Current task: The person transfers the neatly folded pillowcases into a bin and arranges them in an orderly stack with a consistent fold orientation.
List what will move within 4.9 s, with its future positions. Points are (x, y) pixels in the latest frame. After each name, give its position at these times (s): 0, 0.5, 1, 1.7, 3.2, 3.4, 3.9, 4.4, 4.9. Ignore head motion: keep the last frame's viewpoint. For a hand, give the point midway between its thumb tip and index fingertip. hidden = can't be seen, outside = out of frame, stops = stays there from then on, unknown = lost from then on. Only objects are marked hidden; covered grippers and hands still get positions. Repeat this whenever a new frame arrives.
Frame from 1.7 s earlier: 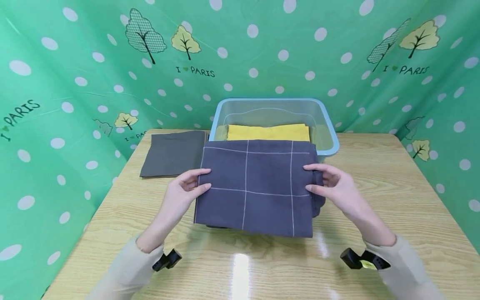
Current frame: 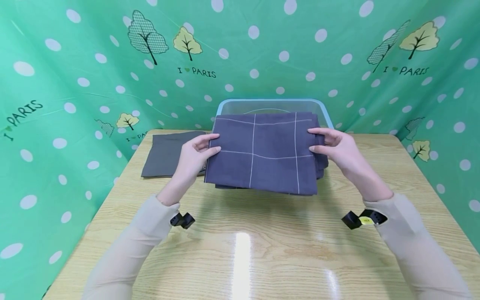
navy grid-patterned pillowcase: (265, 152) (266, 144) (269, 135) (272, 129) (272, 127) (272, 126) (271, 131) (267, 139) (267, 139)
left hand: (216, 141) (219, 129) (223, 121) (228, 114) (232, 113) (231, 112) (231, 114) (230, 117) (227, 120)
right hand: (306, 138) (307, 128) (308, 119) (310, 112) (305, 110) (305, 110) (305, 111) (294, 117) (280, 123)

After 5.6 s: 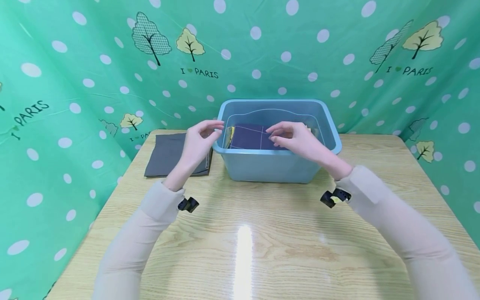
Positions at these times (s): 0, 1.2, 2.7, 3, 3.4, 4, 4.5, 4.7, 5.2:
gray folded pillowcase: (172, 153) (172, 153) (172, 153) (172, 153) (172, 153) (172, 153) (183, 152) stops
left hand: (218, 126) (186, 142) (155, 156) (151, 159) (150, 160) (150, 158) (148, 159) (148, 160) (147, 165)
right hand: (267, 136) (241, 162) (218, 178) (214, 178) (210, 174) (204, 166) stops

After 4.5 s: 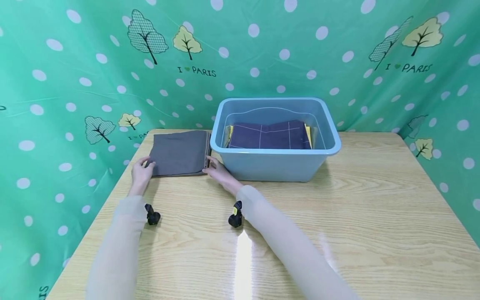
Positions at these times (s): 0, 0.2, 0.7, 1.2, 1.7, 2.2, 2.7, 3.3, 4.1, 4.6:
gray folded pillowcase: (179, 153) (179, 153) (179, 155) (177, 162) (176, 165) (174, 169) (173, 171) (170, 171) (163, 168) (155, 162)
left hand: (145, 159) (146, 160) (145, 165) (142, 171) (142, 173) (143, 176) (142, 171) (137, 169) (125, 169) (116, 164)
right hand: (201, 162) (202, 163) (203, 165) (200, 170) (202, 171) (202, 171) (199, 172) (196, 168) (193, 164) (190, 159)

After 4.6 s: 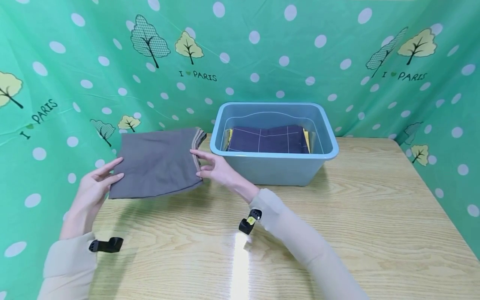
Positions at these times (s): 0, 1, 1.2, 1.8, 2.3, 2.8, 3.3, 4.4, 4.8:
gray folded pillowcase: (157, 163) (178, 146) (183, 144) (208, 137) (226, 131) (244, 127) (257, 124) (266, 123) (267, 125)
left hand: (116, 165) (133, 148) (140, 144) (166, 134) (187, 127) (206, 122) (220, 117) (233, 115) (234, 117)
right hand: (190, 162) (213, 147) (220, 145) (245, 138) (264, 132) (281, 128) (293, 123) (302, 119) (301, 121)

